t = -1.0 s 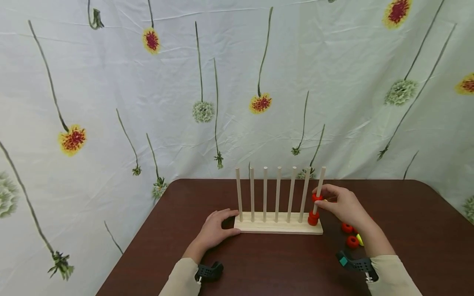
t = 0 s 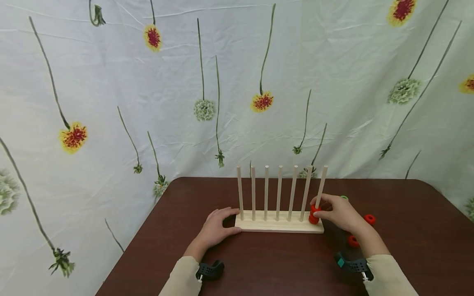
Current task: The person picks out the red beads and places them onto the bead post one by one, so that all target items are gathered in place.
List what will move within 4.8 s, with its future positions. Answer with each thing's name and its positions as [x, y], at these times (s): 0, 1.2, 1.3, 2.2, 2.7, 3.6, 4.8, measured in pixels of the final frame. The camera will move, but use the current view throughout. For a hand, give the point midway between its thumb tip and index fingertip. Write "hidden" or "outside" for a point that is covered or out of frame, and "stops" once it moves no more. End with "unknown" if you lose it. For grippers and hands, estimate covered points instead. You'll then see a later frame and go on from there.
right hand: [302, 209] [318, 211] [320, 211] [324, 208] [322, 211] [321, 212] [319, 199]

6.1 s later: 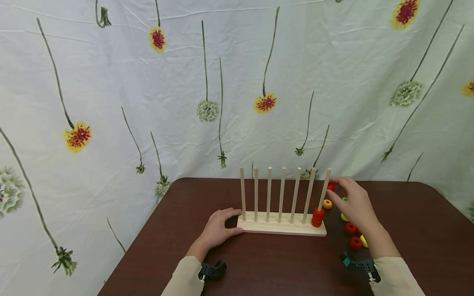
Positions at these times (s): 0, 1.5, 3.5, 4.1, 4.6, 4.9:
red bead: [330, 187] [338, 168] [326, 180] [323, 191] [322, 197] [321, 199]
right hand: [318, 186] [328, 167] [315, 179] [310, 190] [309, 196] [307, 198]

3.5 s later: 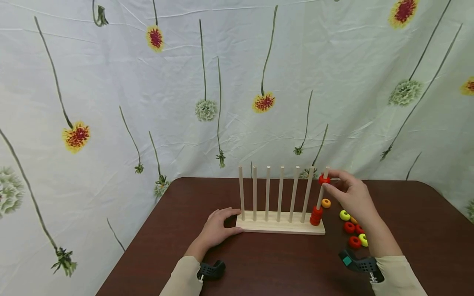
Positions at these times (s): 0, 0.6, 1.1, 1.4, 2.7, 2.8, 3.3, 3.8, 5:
red bead: [324, 179] [322, 190] [320, 196] [319, 198] [318, 205] stops
right hand: [313, 178] [309, 190] [308, 195] [306, 198] [304, 206] [303, 208] [305, 213] [311, 213] [325, 214]

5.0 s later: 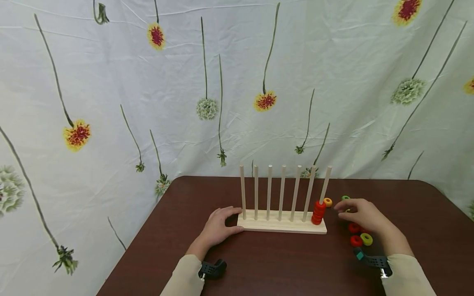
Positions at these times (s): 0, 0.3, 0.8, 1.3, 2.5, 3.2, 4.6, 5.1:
red bead: [354, 228] [354, 228] [353, 226] [353, 226] [348, 211] [343, 203] [337, 186] [334, 184]
right hand: [327, 213] [332, 216] [336, 222] [337, 223] [330, 210] [327, 204] [323, 185] [322, 182]

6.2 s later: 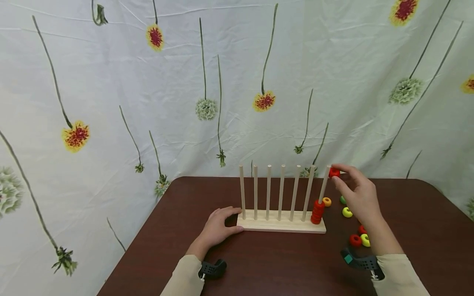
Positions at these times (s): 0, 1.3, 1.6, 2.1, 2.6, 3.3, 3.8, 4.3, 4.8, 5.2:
red bead: [335, 173] [332, 166] [331, 165] [329, 166] [327, 170] [327, 171] [326, 174] [325, 178] [322, 189] [320, 197]
right hand: [323, 171] [322, 164] [322, 164] [320, 165] [317, 168] [316, 170] [315, 172] [313, 177] [307, 188] [305, 196]

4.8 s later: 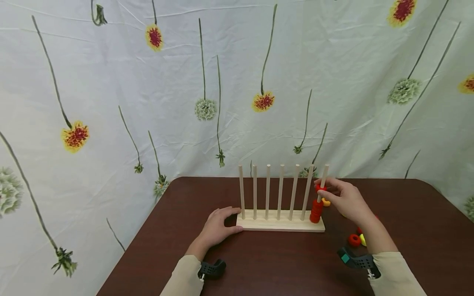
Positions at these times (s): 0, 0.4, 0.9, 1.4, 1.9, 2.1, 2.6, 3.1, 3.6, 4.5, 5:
right hand: [306, 188] [304, 196] [304, 197] [303, 204] [307, 208] [311, 207] [328, 208] [346, 208] [356, 213] stops

